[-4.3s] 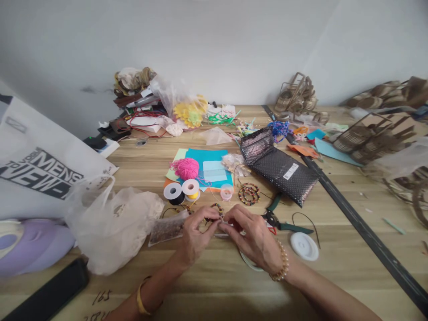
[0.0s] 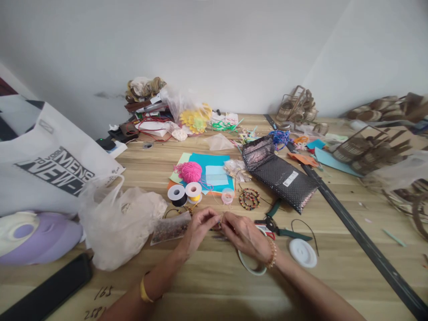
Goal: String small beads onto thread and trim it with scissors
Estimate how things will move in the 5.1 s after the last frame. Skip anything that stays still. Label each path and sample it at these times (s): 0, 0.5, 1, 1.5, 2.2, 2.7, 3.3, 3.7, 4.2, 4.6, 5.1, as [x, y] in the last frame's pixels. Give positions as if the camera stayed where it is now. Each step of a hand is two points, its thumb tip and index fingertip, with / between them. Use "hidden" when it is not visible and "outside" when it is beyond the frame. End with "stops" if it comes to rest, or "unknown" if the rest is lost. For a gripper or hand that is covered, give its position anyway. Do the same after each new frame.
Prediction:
multicolored beaded bracelet: [217, 225] [217, 224] [219, 234] [214, 228] [211, 223] [217, 223] [221, 228] [222, 230] [222, 231] [222, 231] [220, 227]
white-handled scissors: [247, 255] [247, 255] [247, 255] [244, 243] [267, 256] [251, 253] [244, 244] [244, 244] [244, 245] [244, 245] [246, 241]
left hand: [221, 217]/[218, 224] [222, 217]/[218, 223] [226, 234]/[226, 226] [223, 224]/[224, 218] [219, 219]/[213, 215] [222, 222]/[216, 217] [227, 229]/[222, 224] [228, 230]/[224, 225] [228, 230]/[224, 225] [228, 230]/[224, 225] [224, 226]/[221, 222]
right hand: [224, 226]/[225, 232] [226, 227]/[227, 234] [235, 222]/[235, 224] [249, 256]/[238, 240] [265, 260]/[253, 240] [244, 262]/[242, 248] [240, 250]/[235, 230] [240, 249]/[235, 230] [241, 251]/[235, 231] [242, 251]/[236, 229] [241, 246]/[238, 231]

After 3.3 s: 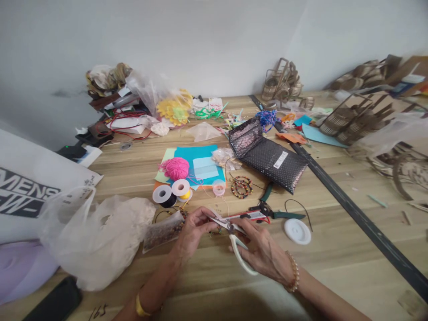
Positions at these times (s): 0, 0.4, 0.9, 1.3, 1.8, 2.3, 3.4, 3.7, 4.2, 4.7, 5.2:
multicolored beaded bracelet: [213, 226] [214, 227] [214, 228] [214, 228] [212, 224] [205, 219] [207, 222] [209, 221] stops
white-handled scissors: [237, 239] [238, 238] [238, 238] [238, 239] [240, 234] [250, 246] [252, 249] stops
left hand: [219, 225]/[214, 221] [220, 226]/[216, 221] [220, 226]/[216, 222] [220, 226]/[216, 221] [215, 223]/[212, 218] [206, 215]/[204, 211] [208, 216]/[208, 215] [213, 216]/[211, 218] stops
right hand: [235, 245]/[228, 225] [235, 243]/[228, 225] [236, 244]/[228, 225] [237, 244]/[229, 223] [236, 240]/[231, 225] [256, 248]/[243, 240] [213, 217]/[213, 219] stops

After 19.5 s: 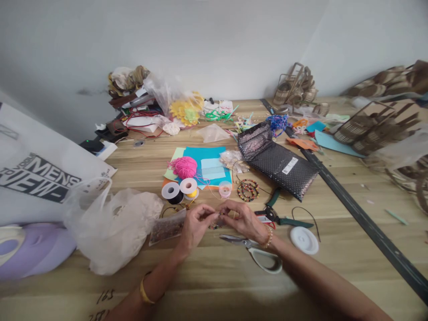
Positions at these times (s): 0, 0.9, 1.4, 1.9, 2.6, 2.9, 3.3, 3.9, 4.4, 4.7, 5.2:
multicolored beaded bracelet: [217, 218] [214, 215] [216, 213] [218, 210] [216, 210] [216, 211] [223, 210] [245, 190] stops
left hand: [218, 215]/[215, 215] [213, 211]/[212, 204] [214, 209]/[216, 211] [211, 205]/[214, 212] [207, 205]/[208, 208] [207, 205]/[208, 208] [216, 213]/[215, 219] [212, 209]/[212, 211] [208, 205]/[207, 205] [203, 202]/[203, 201] [200, 205]/[203, 204]
right hand: [219, 217]/[216, 217] [219, 214]/[215, 215] [222, 205]/[220, 212] [224, 204]/[222, 209] [227, 208]/[222, 207] [226, 209]/[221, 209] [227, 205]/[225, 206] [247, 183]/[241, 184] [257, 181]/[255, 181] [242, 191]/[241, 193] [209, 226]/[214, 226]

